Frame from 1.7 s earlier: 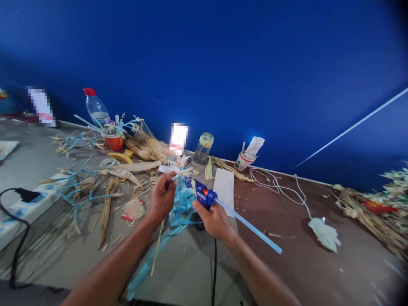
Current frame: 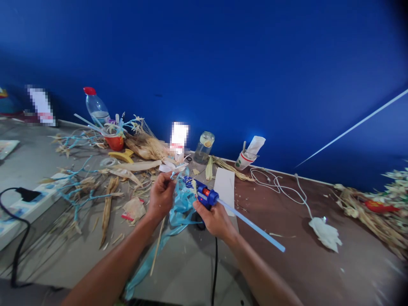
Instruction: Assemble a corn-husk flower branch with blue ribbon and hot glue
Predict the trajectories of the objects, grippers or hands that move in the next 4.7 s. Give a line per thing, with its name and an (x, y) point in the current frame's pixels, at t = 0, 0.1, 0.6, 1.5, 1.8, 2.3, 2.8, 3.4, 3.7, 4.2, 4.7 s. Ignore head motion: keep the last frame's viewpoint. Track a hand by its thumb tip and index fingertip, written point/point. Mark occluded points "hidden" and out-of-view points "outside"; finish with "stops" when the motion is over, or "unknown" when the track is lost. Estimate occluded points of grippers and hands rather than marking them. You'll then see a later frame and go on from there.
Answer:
blue hot glue gun: (205, 194) (204, 194) (206, 192) (206, 192) (207, 192) (207, 192) (208, 192) (208, 192) (207, 196) (218, 185) (219, 184)
right hand: (196, 202)/(194, 201) (196, 202)/(194, 200) (197, 201)/(194, 201) (196, 202)/(193, 200) (197, 200)/(193, 197) (198, 200)/(195, 201) (198, 200)/(196, 203) (199, 200)/(196, 204) (197, 205)/(197, 206) (217, 193)/(221, 189) (199, 183)/(196, 185)

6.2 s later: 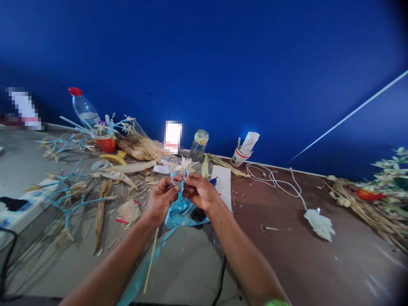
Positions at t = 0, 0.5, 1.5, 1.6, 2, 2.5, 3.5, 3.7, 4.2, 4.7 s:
long light-blue ribbon: (182, 211) (182, 210) (181, 210) (181, 210) (180, 210) (181, 214) (178, 219) (179, 219) stops
right hand: (186, 179)/(186, 176) (190, 177)/(190, 175) (186, 183)/(185, 177) (186, 183)/(185, 177) (182, 187)/(185, 179) (185, 183)/(191, 180) (177, 194)/(180, 186) (175, 193)/(183, 187) (185, 179)/(186, 182) (185, 180)/(186, 180)

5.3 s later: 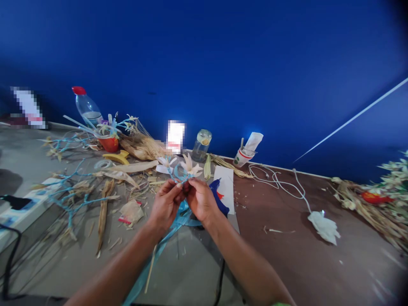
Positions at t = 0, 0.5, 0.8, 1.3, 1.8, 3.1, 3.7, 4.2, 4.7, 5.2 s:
left hand: (182, 185)/(180, 184) (182, 185)/(179, 185) (183, 184)/(179, 185) (181, 184)/(177, 185) (181, 184)/(177, 184) (177, 182)/(171, 183) (179, 183)/(172, 184) (182, 185)/(177, 186) (182, 186)/(177, 186) (175, 181)/(170, 183)
right hand: (188, 180)/(191, 183) (187, 179)/(188, 180) (187, 178)/(188, 180) (190, 177)/(186, 179) (182, 181)/(185, 179) (183, 181)/(182, 181) (180, 183)/(181, 179) (181, 181)/(184, 179) (182, 181)/(183, 183) (185, 180)/(182, 186)

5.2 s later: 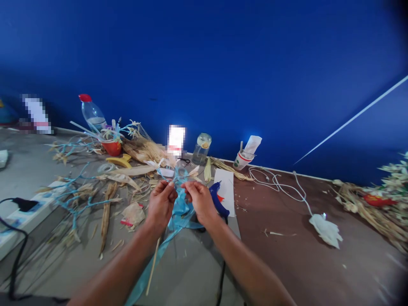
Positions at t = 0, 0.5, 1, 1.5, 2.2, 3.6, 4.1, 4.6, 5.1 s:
left hand: (176, 184)/(171, 185) (180, 186)/(176, 187) (183, 188)/(178, 189) (181, 187)/(177, 187) (175, 183)/(171, 186) (185, 188)/(184, 188) stops
right hand: (186, 182)/(183, 189) (190, 182)/(186, 173) (192, 181)/(189, 178) (196, 178)/(190, 176) (186, 187)/(188, 200) (186, 182)/(187, 186) (187, 182)/(187, 189) (186, 182)/(192, 175) (186, 182)/(186, 182)

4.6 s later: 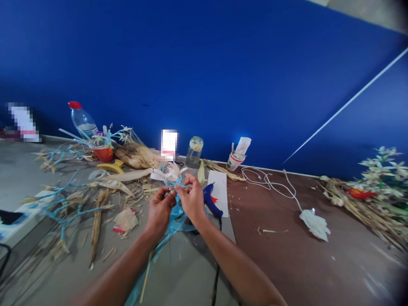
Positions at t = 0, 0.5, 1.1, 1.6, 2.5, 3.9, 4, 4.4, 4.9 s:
corn-husk flower branch on a wooden stick: (171, 190) (171, 191) (171, 193) (169, 192) (172, 193) (161, 193) stops
blue hot glue gun: (210, 199) (210, 199) (210, 199) (210, 199) (210, 199) (210, 199) (205, 198) (205, 198) (228, 187)
left hand: (176, 191)/(173, 192) (177, 192)/(174, 192) (177, 192)/(177, 189) (175, 190)/(169, 192) (179, 193)/(177, 194) (168, 186)/(165, 187) stops
right hand: (178, 185)/(184, 178) (178, 185)/(178, 185) (179, 186)/(177, 186) (180, 183)/(181, 177) (186, 179)/(182, 185) (202, 188)/(202, 189) (206, 199)/(209, 196) (207, 205)/(211, 197) (230, 191)/(223, 185)

